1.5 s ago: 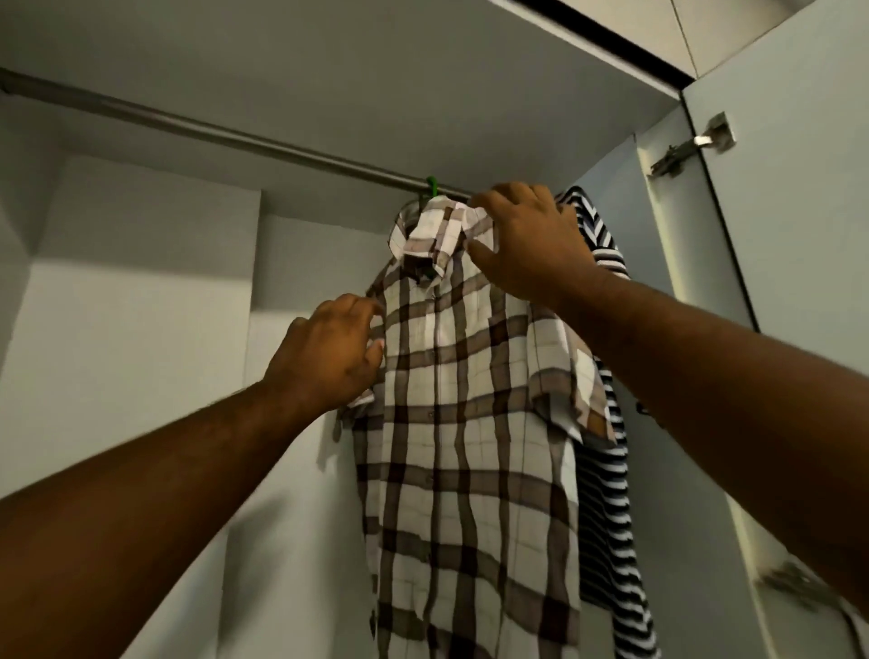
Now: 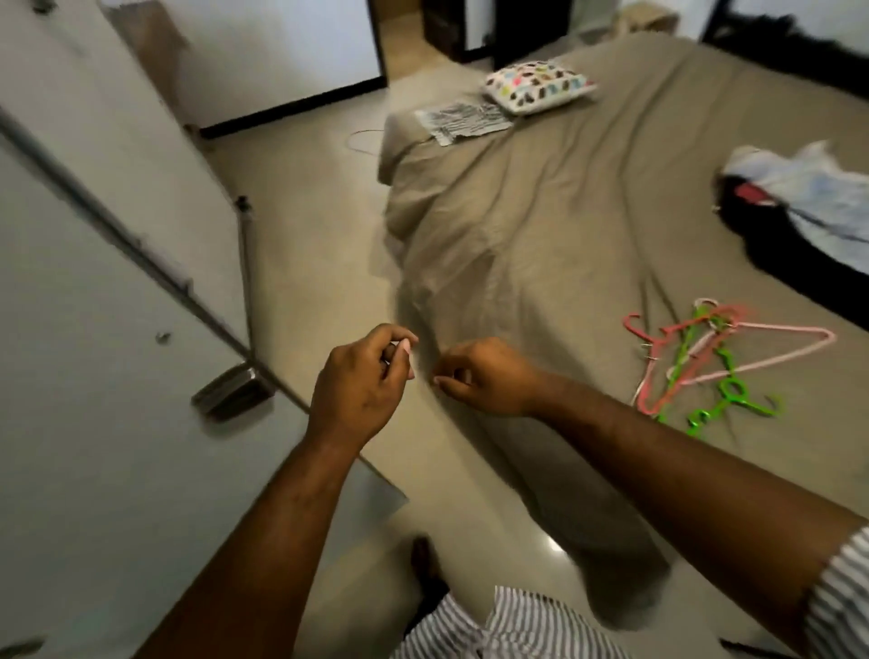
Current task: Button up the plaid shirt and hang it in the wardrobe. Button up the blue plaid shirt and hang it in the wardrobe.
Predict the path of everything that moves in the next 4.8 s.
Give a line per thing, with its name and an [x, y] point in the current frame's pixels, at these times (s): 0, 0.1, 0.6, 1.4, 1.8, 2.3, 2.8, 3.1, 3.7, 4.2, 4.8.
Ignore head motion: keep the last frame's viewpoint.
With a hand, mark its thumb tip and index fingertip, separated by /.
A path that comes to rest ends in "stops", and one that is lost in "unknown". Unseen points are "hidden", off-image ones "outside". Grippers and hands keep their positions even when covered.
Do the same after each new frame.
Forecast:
blue plaid shirt: [812, 197] [812, 197] [812, 197] [812, 197] [812, 197] [812, 197] [828, 198] [826, 182] [803, 69] [721, 23] outside
left hand: [405, 339]/[412, 338] [453, 316]/[459, 317] [625, 259]/[627, 264] [669, 212]/[672, 219] [658, 200]/[663, 207] [646, 254]/[668, 243] [652, 253]/[670, 246] [652, 249]/[670, 244] [773, 117]/[759, 91] outside outside
right hand: [440, 379]/[438, 382] [481, 355]/[480, 359] [629, 332]/[623, 334] [720, 253]/[715, 258] [685, 224]/[681, 227] [713, 246]/[709, 248] [772, 221]/[781, 210] [807, 189]/[808, 191] [863, 27]/[851, 11] outside outside

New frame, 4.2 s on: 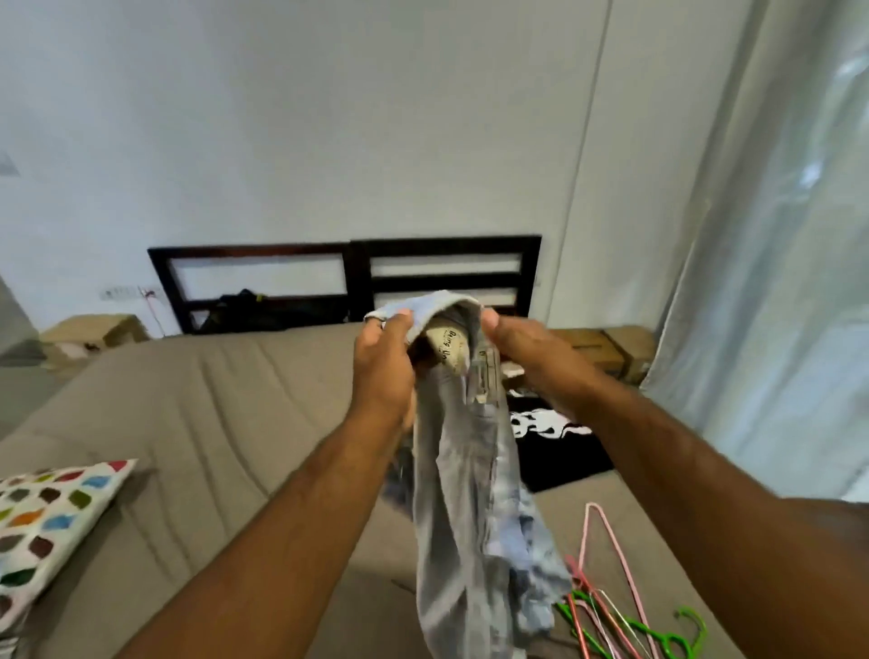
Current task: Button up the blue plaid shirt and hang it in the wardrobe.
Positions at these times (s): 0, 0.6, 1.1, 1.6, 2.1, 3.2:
blue plaid shirt: [468, 489] [422, 457] [464, 469] [427, 465] [393, 482] [460, 436]
left hand: [405, 317]/[417, 310] [227, 307]/[248, 321] [309, 254]/[304, 223] [289, 202]/[317, 179] [274, 304]/[317, 317] [379, 513]/[349, 433]
right hand: [479, 319]/[455, 343] [426, 179]/[385, 155] [360, 182]/[339, 168] [492, 237]/[484, 202] [427, 276]/[455, 292] [458, 178]/[439, 179]

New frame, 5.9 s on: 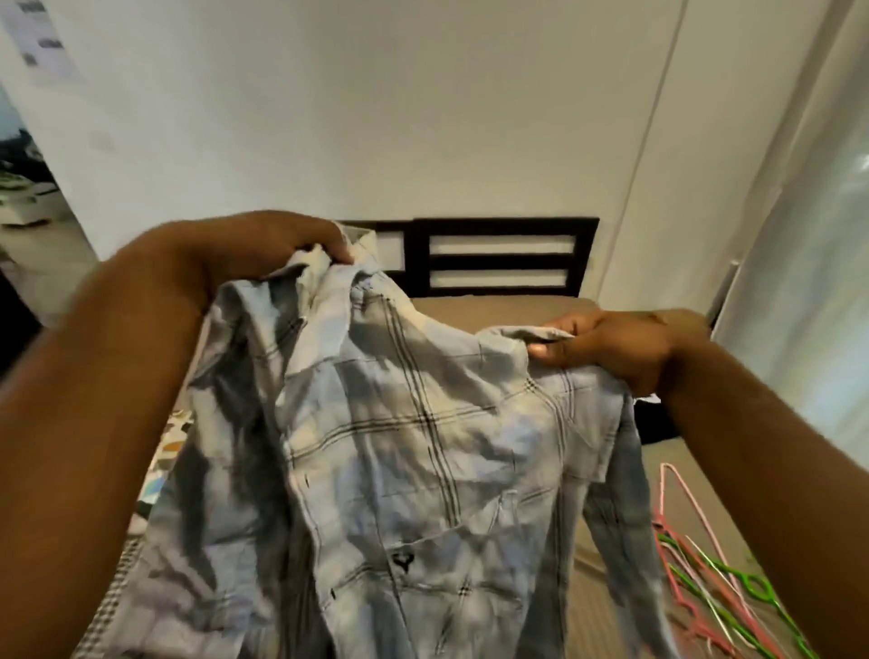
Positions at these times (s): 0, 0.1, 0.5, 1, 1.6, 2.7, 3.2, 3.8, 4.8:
blue plaid shirt: [401, 482] [423, 484] [483, 504] [486, 532] [483, 580] [461, 547] [455, 548] [443, 566] [450, 568]
right hand: [532, 366]/[523, 374] [520, 360]/[522, 375] [518, 429]/[531, 409] [564, 598]/[572, 618] outside [463, 553]/[477, 571] [461, 550]/[476, 569] [443, 650]/[465, 624] [547, 612]/[533, 598]

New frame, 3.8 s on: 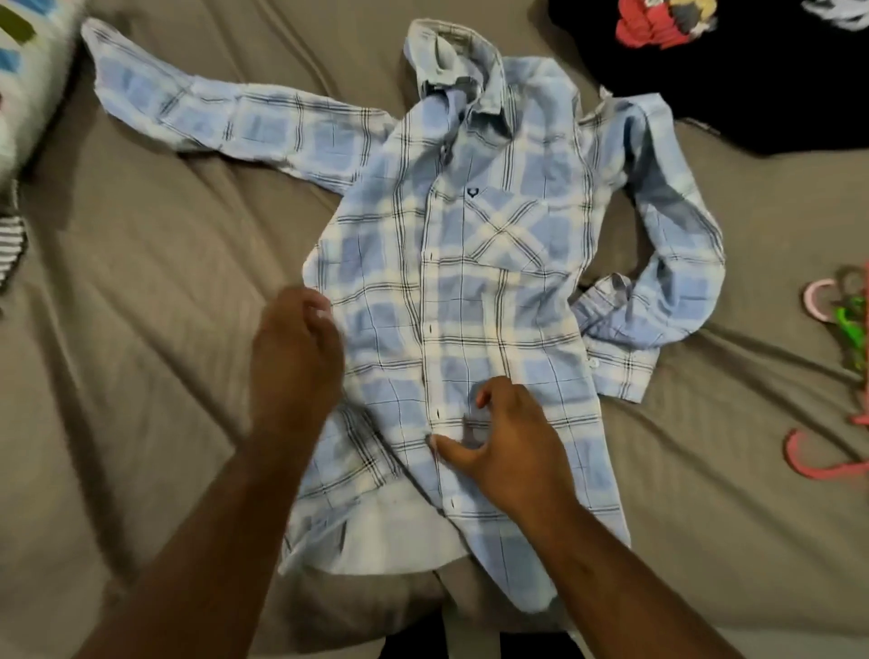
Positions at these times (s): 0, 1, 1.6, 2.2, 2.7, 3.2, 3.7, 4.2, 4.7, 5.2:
left hand: [312, 316]/[323, 307] [548, 514]/[487, 444] [405, 547]/[436, 507] [494, 460]/[493, 439] [497, 476]/[495, 471] [496, 463]/[494, 462] [479, 468]/[480, 469] [475, 475]/[478, 471] [476, 462]/[477, 464] [477, 469]/[479, 472]
right hand: [428, 441]/[473, 407] [634, 422]/[615, 398] [537, 453]/[532, 450] [563, 478]/[566, 490] [564, 469]/[564, 453] [522, 467]/[530, 459] [497, 470]/[494, 459] [494, 476]/[493, 471] [487, 471]/[485, 468] [494, 475]/[488, 481]

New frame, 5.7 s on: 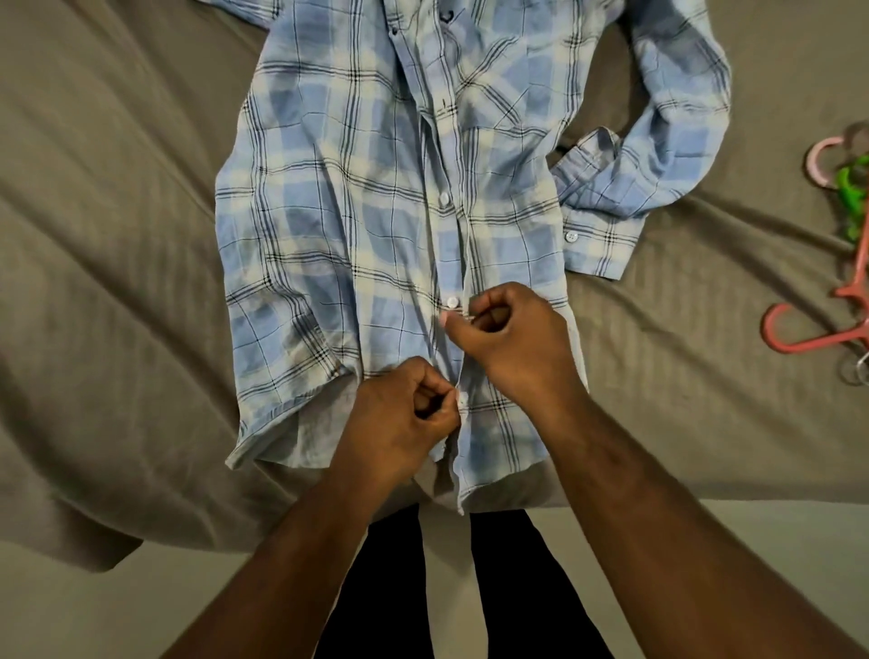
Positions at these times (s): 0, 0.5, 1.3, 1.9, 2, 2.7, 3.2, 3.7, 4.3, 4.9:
left hand: [453, 400]/[446, 398] [467, 289]/[455, 290] [443, 283]/[448, 284] [431, 288]/[440, 289] [430, 288]/[438, 288] [428, 289]/[434, 292] [428, 284]/[438, 291] [461, 295]/[462, 301] [455, 211]/[453, 203] [449, 198]/[453, 199]
right hand: [445, 312]/[471, 314] [467, 319]/[467, 311] [475, 293]/[477, 279] [462, 295]/[455, 289] [457, 299]/[455, 286] [443, 305]/[451, 293] [452, 298]/[451, 299] [481, 229]/[481, 227] [481, 200]/[483, 203] [465, 207]/[468, 194]

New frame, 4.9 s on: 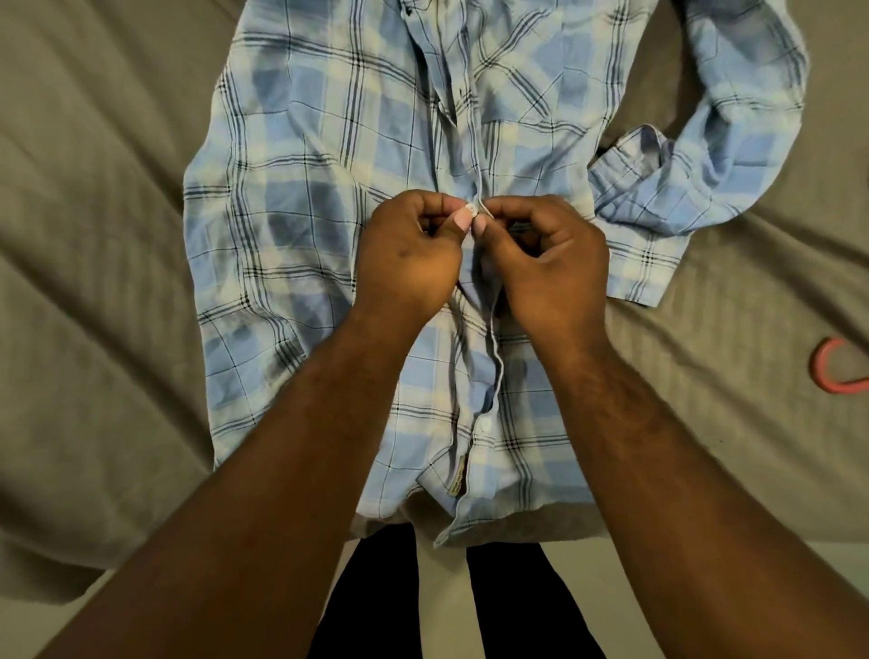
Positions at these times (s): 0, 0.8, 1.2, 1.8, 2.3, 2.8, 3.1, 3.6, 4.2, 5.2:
blue plaid shirt: [428, 211] [427, 205] [429, 204] [427, 204] [464, 209] [472, 202] [470, 202] [466, 205] [459, 201] [439, 211]
left hand: [463, 206]/[468, 207] [454, 202]/[462, 218] [450, 197]/[458, 213] [482, 244]/[469, 242] [451, 126]/[442, 132] [488, 127]/[476, 90] [479, 106]/[471, 96] [478, 107]/[479, 102] [469, 101]/[475, 100] [459, 111]/[460, 116]
right hand: [482, 218]/[487, 203] [466, 221]/[474, 216] [470, 221]/[472, 218] [448, 170]/[491, 139] [521, 113]/[520, 105] [509, 124]/[508, 113] [503, 102]/[504, 104] [507, 119]/[514, 120] [494, 122]/[494, 109] [466, 124]/[473, 126]

